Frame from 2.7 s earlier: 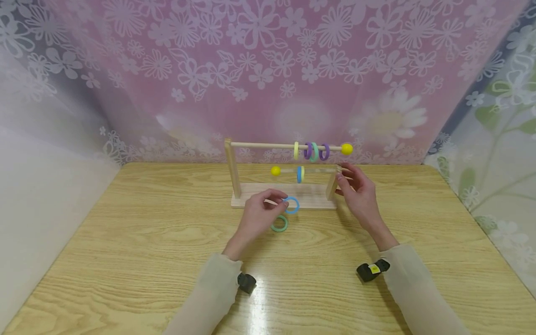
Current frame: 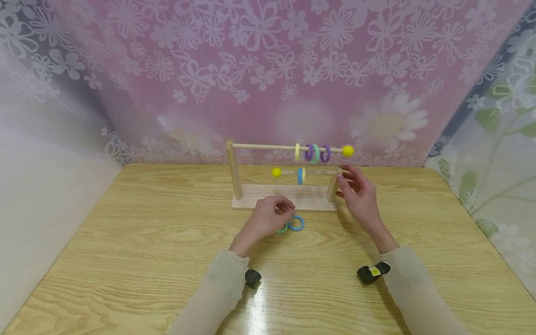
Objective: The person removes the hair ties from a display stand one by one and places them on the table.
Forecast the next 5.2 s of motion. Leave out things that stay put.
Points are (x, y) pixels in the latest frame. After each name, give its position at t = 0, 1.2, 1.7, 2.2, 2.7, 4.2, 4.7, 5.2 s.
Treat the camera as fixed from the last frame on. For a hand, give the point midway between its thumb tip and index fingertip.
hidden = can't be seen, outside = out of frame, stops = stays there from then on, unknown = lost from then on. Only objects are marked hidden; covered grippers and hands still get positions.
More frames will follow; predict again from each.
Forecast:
blue hair tie: (300, 176) (300, 176) (300, 176) (300, 175) (299, 175) (286, 173) (283, 173) (278, 171)
left hand: (300, 211) (303, 185) (306, 182) (308, 182) (305, 182) (293, 178) (290, 177) (286, 176)

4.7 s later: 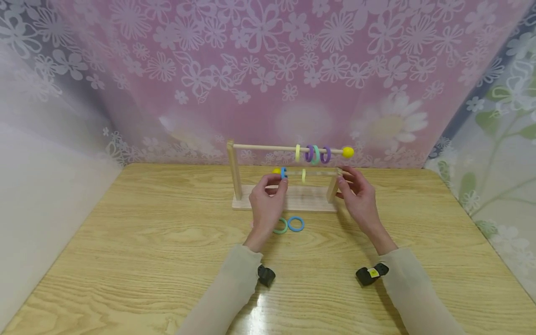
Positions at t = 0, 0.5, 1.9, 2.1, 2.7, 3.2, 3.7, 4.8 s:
blue hair tie: (283, 174) (279, 172) (270, 174) (268, 176) (268, 185) (275, 189) (283, 193) (302, 200)
left hand: (290, 178) (286, 177) (274, 177) (271, 179) (270, 185) (277, 188) (284, 192) (304, 199)

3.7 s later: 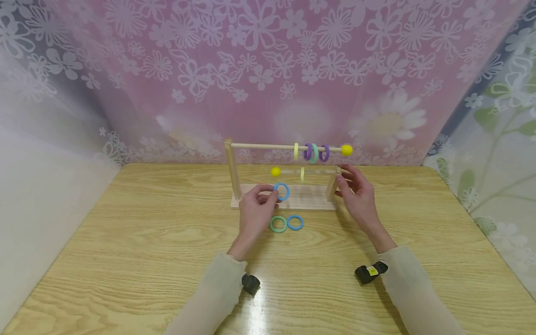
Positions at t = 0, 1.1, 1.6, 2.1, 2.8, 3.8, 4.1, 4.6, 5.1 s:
blue hair tie: (281, 192) (301, 199) (307, 205) (314, 212) (310, 217) stops
left hand: (283, 191) (303, 198) (311, 203) (316, 209) (315, 213) (313, 214) (312, 206) (306, 189) (306, 182)

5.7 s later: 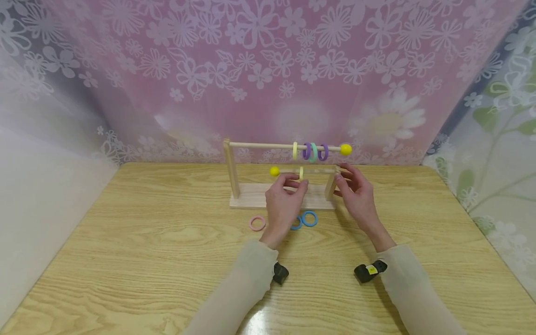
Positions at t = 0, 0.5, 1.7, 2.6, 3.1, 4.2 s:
pale yellow hair tie: (301, 173) (301, 173) (294, 171) (285, 171) (282, 170) (272, 171)
left hand: (309, 179) (307, 179) (300, 177) (293, 176) (289, 176) (279, 176)

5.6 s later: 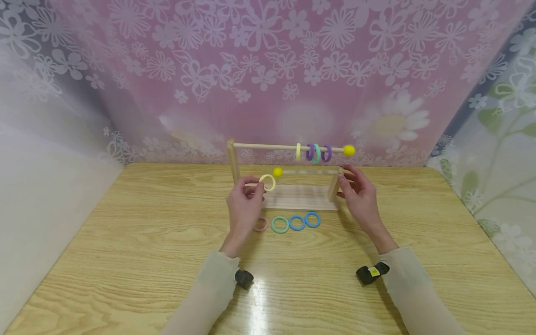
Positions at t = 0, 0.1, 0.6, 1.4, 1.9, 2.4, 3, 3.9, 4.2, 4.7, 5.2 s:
pale yellow hair tie: (267, 182) (269, 184) (279, 190) (300, 199) (308, 203) (322, 213) (328, 215) (329, 218) stops
left hand: (267, 183) (269, 184) (279, 189) (300, 198) (308, 201) (322, 209) (328, 210) (330, 214) (329, 214) (328, 211) (319, 197)

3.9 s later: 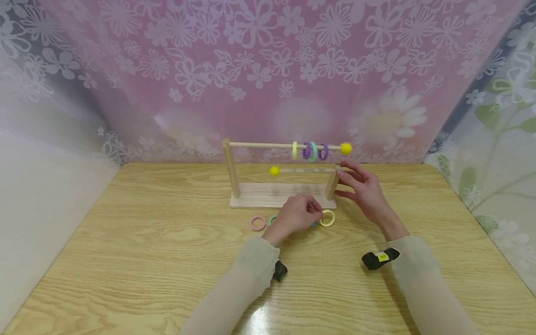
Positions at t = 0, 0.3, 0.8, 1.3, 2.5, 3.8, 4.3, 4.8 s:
left hand: (327, 214) (326, 214) (325, 211) (316, 197) (271, 172) (231, 146) (234, 142) (234, 140)

